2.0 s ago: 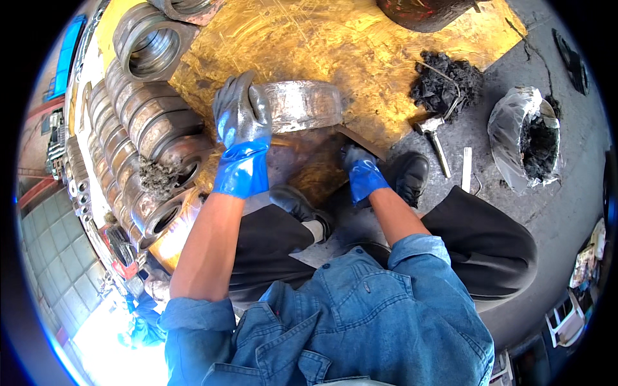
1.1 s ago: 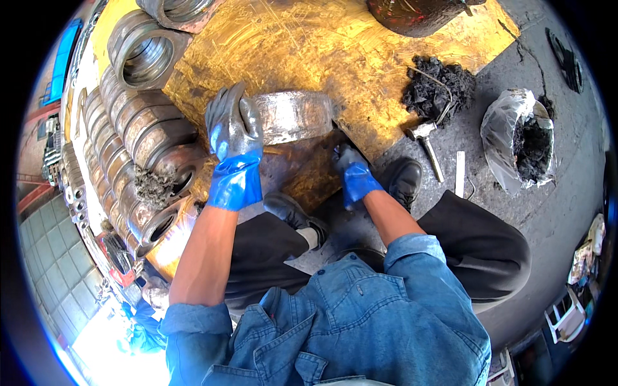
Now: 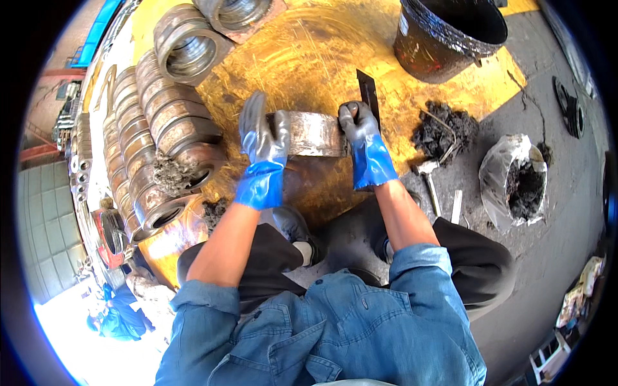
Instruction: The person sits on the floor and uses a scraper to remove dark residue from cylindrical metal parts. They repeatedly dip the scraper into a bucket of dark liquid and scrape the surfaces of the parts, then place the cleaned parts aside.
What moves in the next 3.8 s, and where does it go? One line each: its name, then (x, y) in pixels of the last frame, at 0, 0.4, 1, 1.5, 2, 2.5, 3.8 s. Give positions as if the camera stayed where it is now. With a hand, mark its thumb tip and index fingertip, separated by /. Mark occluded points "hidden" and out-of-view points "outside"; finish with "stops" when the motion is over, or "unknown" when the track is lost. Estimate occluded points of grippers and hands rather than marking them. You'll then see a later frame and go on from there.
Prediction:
large steel ring housing: (307, 134) (293, 134) (277, 141) (273, 130) (272, 128) (268, 128) (272, 137)
flat rectangular trowel scraper: (369, 101) (362, 99) (316, 179) (296, 177) (296, 148) (300, 143) (316, 127)
left hand: (274, 112)/(257, 99) (251, 123)/(248, 124) (250, 104)/(245, 95) (243, 125)/(234, 114) stops
right hand: (342, 111)/(346, 113) (338, 110)/(344, 113) (297, 189)/(300, 185) (285, 192)/(289, 172) (275, 170)/(283, 165) (281, 170)/(284, 166) (296, 144)/(295, 144)

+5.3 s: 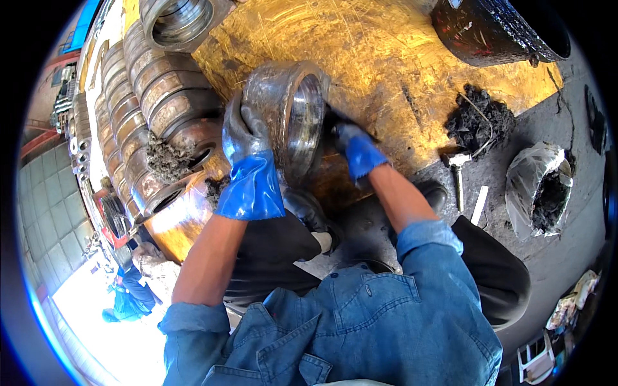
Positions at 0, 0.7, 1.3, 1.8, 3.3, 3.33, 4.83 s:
large steel ring housing: (286, 118) (276, 127) (284, 125) stops
flat rectangular trowel scraper: (350, 124) (338, 165) (352, 167) (348, 166) (334, 187) (334, 187) (321, 195)
right hand: (335, 139)/(336, 135) (331, 182)/(329, 175) (331, 187)/(333, 180) (333, 187)/(333, 180) (334, 235)/(329, 223) (333, 234)/(328, 223) (307, 204)/(308, 188)

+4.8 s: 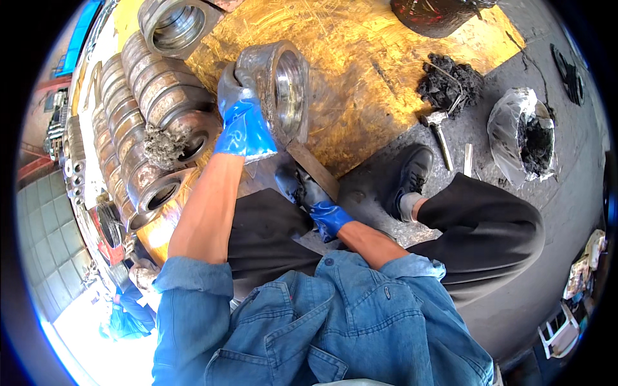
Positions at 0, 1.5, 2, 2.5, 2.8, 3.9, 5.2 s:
flat rectangular trowel scraper: (313, 170) (309, 137) (310, 127) (303, 93) (311, 130) (314, 150) (320, 157)
left hand: (242, 69)/(233, 62) (234, 90)/(244, 84) (235, 89)/(243, 82) (236, 90)/(241, 84) (233, 93)/(239, 87) stops
right hand: (299, 179)/(299, 164) (292, 148)/(292, 135) (290, 132)/(299, 126) (291, 120)/(292, 106) (296, 138)/(300, 128) (296, 156)/(306, 148) (304, 167)/(311, 168)

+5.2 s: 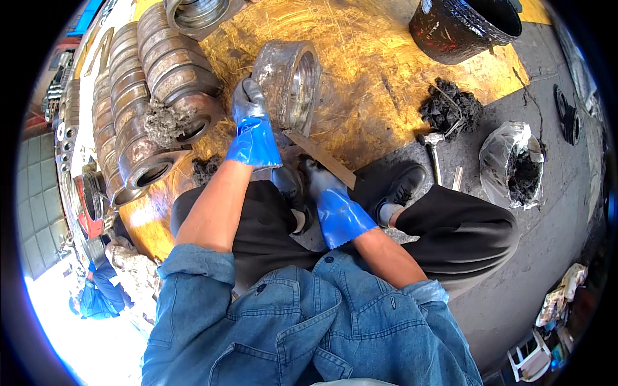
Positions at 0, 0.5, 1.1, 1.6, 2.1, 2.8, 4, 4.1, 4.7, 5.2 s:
flat rectangular trowel scraper: (321, 159) (327, 153) (308, 143) (316, 145) (322, 161) (319, 158) (323, 140) (321, 142) (323, 126) (334, 95)
right hand: (304, 166)/(309, 169) (304, 172)/(308, 164) (285, 160)/(299, 171) (288, 169)/(297, 166) (302, 173)/(307, 167) (301, 164)/(308, 157) (310, 143)/(312, 146) (310, 147)/(311, 144) (313, 123)/(315, 125) (317, 96)/(320, 108)

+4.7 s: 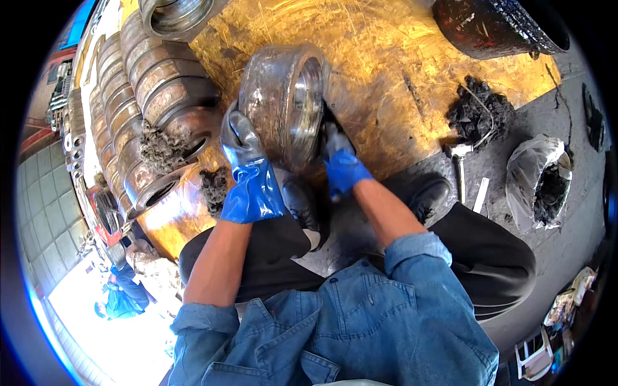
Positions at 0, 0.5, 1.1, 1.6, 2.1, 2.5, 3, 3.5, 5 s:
flat rectangular trowel scraper: (337, 129) (347, 93) (343, 101) (379, 56) (352, 88) (350, 113) (360, 132) (444, 77) (349, 112)
right hand: (325, 127)/(328, 127) (328, 96)/(333, 108) (329, 114)/(331, 112) (365, 73)/(366, 67) (349, 106)/(343, 90) (348, 135)/(353, 134) (354, 150)/(357, 146) (425, 81)/(428, 87) (352, 128)/(357, 126)

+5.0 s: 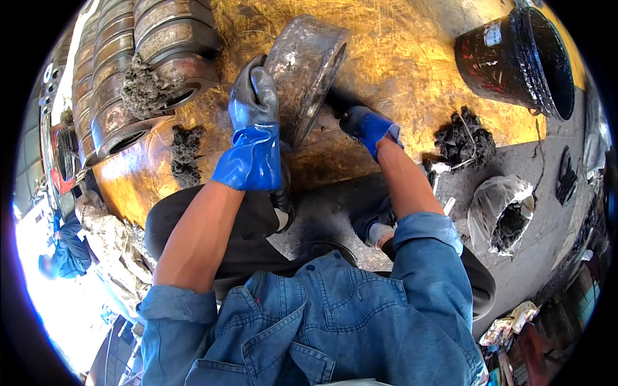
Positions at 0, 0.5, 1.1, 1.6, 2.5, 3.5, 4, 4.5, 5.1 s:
large steel ring housing: (302, 77) (301, 78) (312, 78) (294, 83) (305, 80) (297, 68) (303, 118) (301, 192) (301, 192)
flat rectangular trowel scraper: (346, 104) (334, 135) (364, 133) (400, 114) (332, 193) (380, 76) (483, 113) (436, 142) (426, 138)
left hand: (262, 70)/(258, 60) (259, 73)/(256, 61) (269, 68)/(268, 56) (249, 74)/(247, 63) (264, 69)/(260, 57) (266, 72)/(263, 60) (293, 67)/(282, 49) (409, 178)/(411, 170) (376, 134)/(385, 126)
right hand: (344, 120)/(348, 119) (320, 152)/(324, 150) (349, 140)/(352, 143) (385, 117)/(384, 120) (325, 177)/(324, 185) (373, 67)/(377, 76) (498, 75)/(476, 101) (478, 116)/(434, 139) (475, 139)/(414, 167)

